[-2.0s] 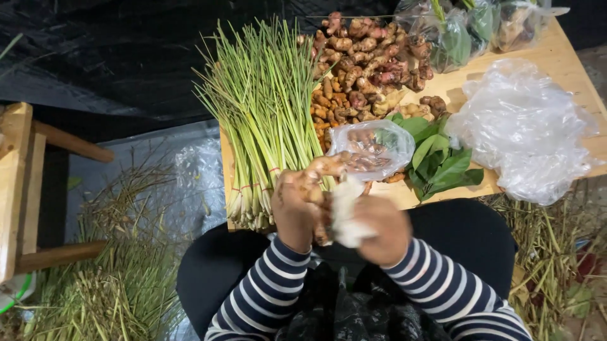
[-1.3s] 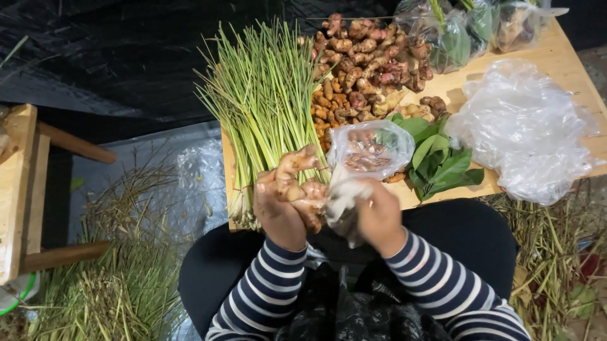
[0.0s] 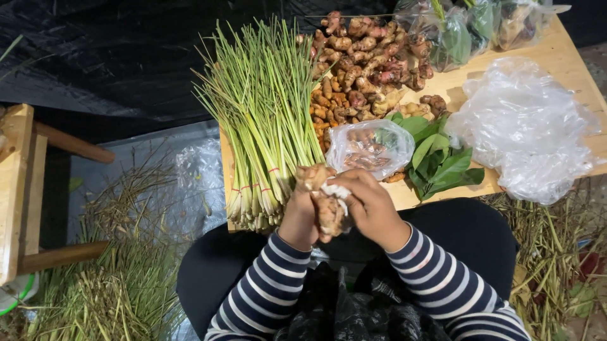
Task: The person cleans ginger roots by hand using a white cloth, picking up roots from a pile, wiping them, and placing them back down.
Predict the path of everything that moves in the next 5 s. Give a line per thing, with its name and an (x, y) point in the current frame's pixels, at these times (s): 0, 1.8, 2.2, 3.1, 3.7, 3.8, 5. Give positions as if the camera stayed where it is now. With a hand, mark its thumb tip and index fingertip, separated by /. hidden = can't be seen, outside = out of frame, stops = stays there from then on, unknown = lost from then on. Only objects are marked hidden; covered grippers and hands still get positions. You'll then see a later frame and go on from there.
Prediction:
large knobby ginger root: (321, 199) (304, 194) (304, 183) (305, 198) (349, 187) (350, 188) (322, 184)
white cloth: (337, 195) (339, 194) (321, 219) (330, 190) (345, 222) (345, 238) (340, 212)
left hand: (308, 174)/(324, 172) (282, 166)/(304, 172) (296, 170)/(323, 178) (274, 169)/(296, 169) (319, 174)/(305, 152) (342, 199)/(337, 178) (308, 188)/(311, 203)
right hand: (340, 215)/(326, 209) (352, 192)/(341, 188) (315, 234)/(308, 238) (344, 211)/(340, 195) (366, 185)/(369, 172) (372, 188)/(369, 184) (338, 201)/(333, 193)

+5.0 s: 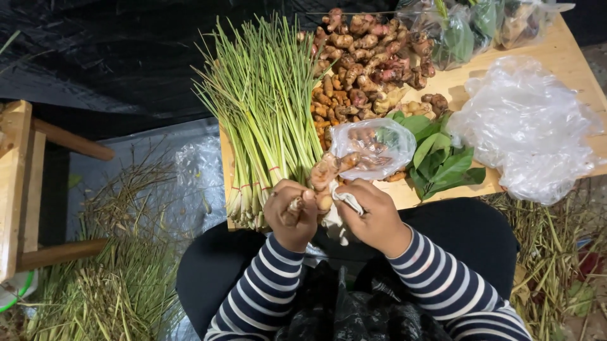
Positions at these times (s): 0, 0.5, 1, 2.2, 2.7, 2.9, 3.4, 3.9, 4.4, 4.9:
large knobby ginger root: (322, 183) (333, 200) (330, 198) (321, 185) (322, 181) (326, 181) (327, 186) (310, 186) (321, 197) (332, 198)
white cloth: (340, 210) (359, 186) (356, 189) (339, 203) (343, 192) (342, 222) (359, 195) (391, 174) (352, 199) (374, 185)
left hand: (307, 186)/(311, 201) (338, 199)/(332, 208) (319, 189)/(323, 198) (298, 187)/(300, 207) (301, 193)/(302, 208) (306, 193)/(304, 205) (290, 184)/(283, 189) (306, 178)/(291, 177) (341, 203)/(319, 186) (339, 207)/(322, 197)
right hand: (337, 200)/(333, 191) (364, 182)/(348, 169) (349, 198)/(359, 176) (332, 206)/(340, 201) (350, 192)/(326, 175) (352, 203)/(343, 187) (388, 189)/(386, 162) (397, 190)/(398, 151) (349, 196)/(342, 189) (374, 175)/(364, 166)

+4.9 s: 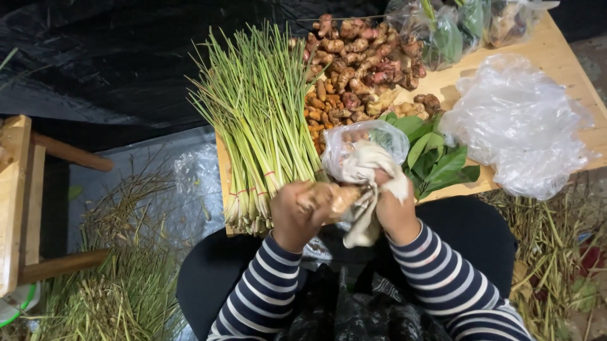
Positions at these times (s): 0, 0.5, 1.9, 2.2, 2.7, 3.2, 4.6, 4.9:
large knobby ginger root: (327, 199) (330, 208) (329, 195) (325, 190) (332, 191) (319, 194) stops
white cloth: (368, 186) (351, 199) (383, 200) (344, 202) (359, 222) (360, 218) (390, 212) (360, 200)
left hand: (334, 208)/(317, 198) (343, 218)/(325, 193) (336, 195)/(317, 174) (338, 208)/(328, 183) (341, 215)/(334, 192) (309, 182)/(304, 177) (294, 173)/(293, 180) (321, 192)/(303, 186)
right hand: (367, 176)/(357, 167) (341, 196)/(342, 194) (376, 188)/(361, 172) (341, 204)/(339, 178) (349, 197)/(360, 189) (337, 207)/(339, 189) (382, 194)/(395, 180) (331, 204)/(348, 200)

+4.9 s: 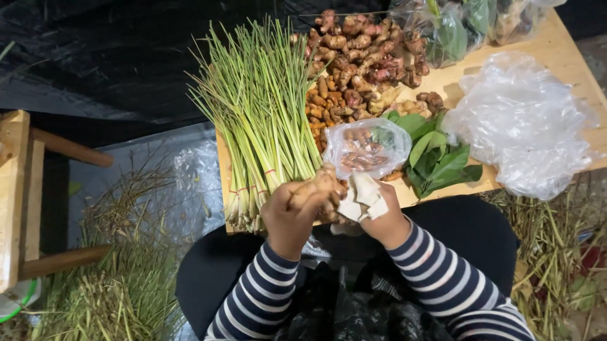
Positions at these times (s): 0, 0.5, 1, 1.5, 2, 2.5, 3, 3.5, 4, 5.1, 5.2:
large knobby ginger root: (320, 192) (332, 216) (326, 215) (329, 185) (330, 201) (311, 185) (315, 188) (320, 187) (333, 188) (336, 192) (339, 195)
white cloth: (361, 200) (371, 251) (365, 214) (398, 190) (352, 189) (371, 201) (335, 204) (341, 201) (365, 184) (360, 189) (367, 184)
left hand: (322, 191)/(304, 185) (330, 218)/(318, 199) (320, 223)/(332, 201) (330, 201)/(314, 174) (336, 217)/(322, 191) (302, 176)/(305, 175) (318, 187)/(308, 193) (323, 190)/(311, 191) (326, 193)/(323, 191) (317, 182)/(317, 188) (324, 183)/(323, 188)
right hand: (332, 204)/(350, 199) (335, 224)/(327, 225) (357, 195)/(343, 195) (392, 176)/(410, 163) (358, 205)/(345, 169) (376, 208)/(397, 187) (337, 202)/(329, 196) (345, 196)/(336, 185) (353, 179)/(347, 165) (347, 187)/(342, 180) (356, 181)/(351, 172)

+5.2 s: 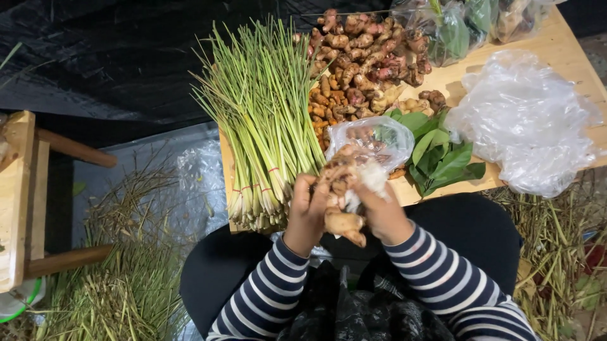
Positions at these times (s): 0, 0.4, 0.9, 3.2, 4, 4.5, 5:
large knobby ginger root: (340, 194) (330, 189) (329, 201) (302, 185) (333, 192) (312, 188) (340, 208)
white cloth: (367, 183) (357, 194) (346, 212) (341, 202) (342, 222) (394, 234) (392, 223)
left hand: (325, 182)/(323, 187) (321, 196)/(322, 189) (312, 188)/(331, 179) (310, 184)/(300, 163) (344, 212)/(319, 194) (321, 177)/(318, 178) (322, 209)/(322, 201)
right hand: (356, 181)/(352, 171) (339, 198)/(341, 190) (327, 214)/(320, 189) (368, 227)/(357, 194) (334, 222)/(354, 227) (411, 237)/(381, 210) (366, 218)/(378, 211)

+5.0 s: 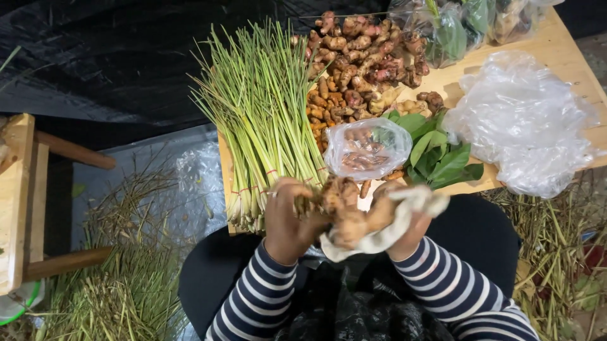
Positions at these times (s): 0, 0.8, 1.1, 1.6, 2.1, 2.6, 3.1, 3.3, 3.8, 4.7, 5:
large knobby ginger root: (340, 208) (325, 193) (341, 204) (328, 206) (345, 217) (351, 221) (275, 190) (285, 218) (304, 183) (341, 191) (330, 183)
white cloth: (391, 224) (401, 200) (381, 191) (387, 201) (387, 198) (386, 204) (325, 193) (334, 198) (411, 204) (409, 190) (369, 195)
left hand: (321, 210)/(322, 202) (326, 198)/(326, 198) (344, 222)/(335, 197) (300, 201)/(321, 189) (338, 210)/(348, 215) (329, 214)/(345, 207) (245, 193)/(265, 190) (257, 234)/(321, 233) (321, 207)/(322, 194) (346, 218)/(337, 186) (327, 202)/(325, 191)
right hand: (365, 219)/(377, 212) (390, 199)/(381, 169) (389, 179)/(373, 171) (404, 166)/(388, 167) (386, 181)/(383, 173) (407, 154)/(391, 152) (347, 208)/(343, 192) (368, 191)/(361, 181) (409, 206)/(448, 193) (410, 161)/(418, 150) (383, 190)/(373, 167)

